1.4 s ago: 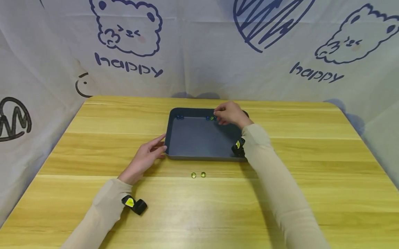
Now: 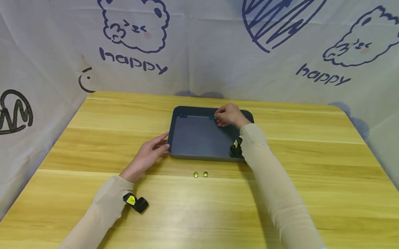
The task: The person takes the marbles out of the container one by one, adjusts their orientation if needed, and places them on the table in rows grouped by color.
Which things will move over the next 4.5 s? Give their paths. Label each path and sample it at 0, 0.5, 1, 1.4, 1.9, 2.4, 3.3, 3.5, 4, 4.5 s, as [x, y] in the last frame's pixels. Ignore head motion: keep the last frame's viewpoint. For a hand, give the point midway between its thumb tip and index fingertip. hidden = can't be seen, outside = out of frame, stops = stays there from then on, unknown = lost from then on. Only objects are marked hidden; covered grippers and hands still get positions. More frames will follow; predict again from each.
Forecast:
yellow-green glass marble: [216, 118] [215, 118] hidden hidden hidden hidden [213, 107] [212, 105] [210, 111] [213, 126]
right hand: [213, 116] [213, 118] [211, 120] [210, 122] [211, 121] [212, 119] [210, 108] [209, 107] [209, 112] [211, 127]

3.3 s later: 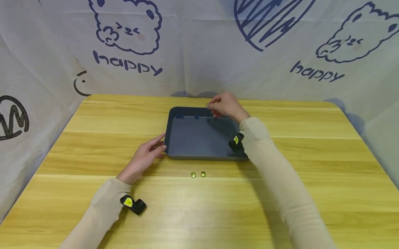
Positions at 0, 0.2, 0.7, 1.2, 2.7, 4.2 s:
yellow-green glass marble: [208, 107] [207, 105] [205, 111] [208, 126] [216, 169] [215, 173]
right hand: [205, 108] [205, 107] [204, 112] [207, 127] [214, 167] [212, 173]

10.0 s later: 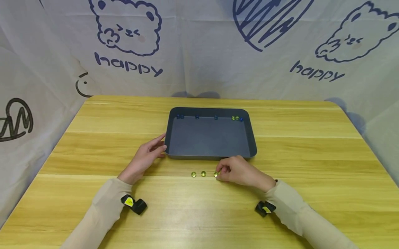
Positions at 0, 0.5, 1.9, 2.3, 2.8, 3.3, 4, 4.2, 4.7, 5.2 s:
yellow-green glass marble: [216, 174] [216, 173] [218, 163] stops
right hand: [214, 173] [216, 173] [235, 137] [240, 119] [235, 109] [231, 112] [231, 116] stops

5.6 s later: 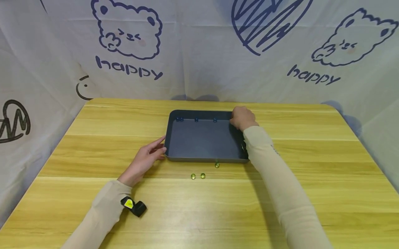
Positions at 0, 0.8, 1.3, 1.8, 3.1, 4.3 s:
yellow-green glass marble: hidden hidden [216, 123] [221, 143] [227, 168] [226, 175]
right hand: [229, 123] [223, 124] [215, 125] [218, 145] [224, 169] [223, 175]

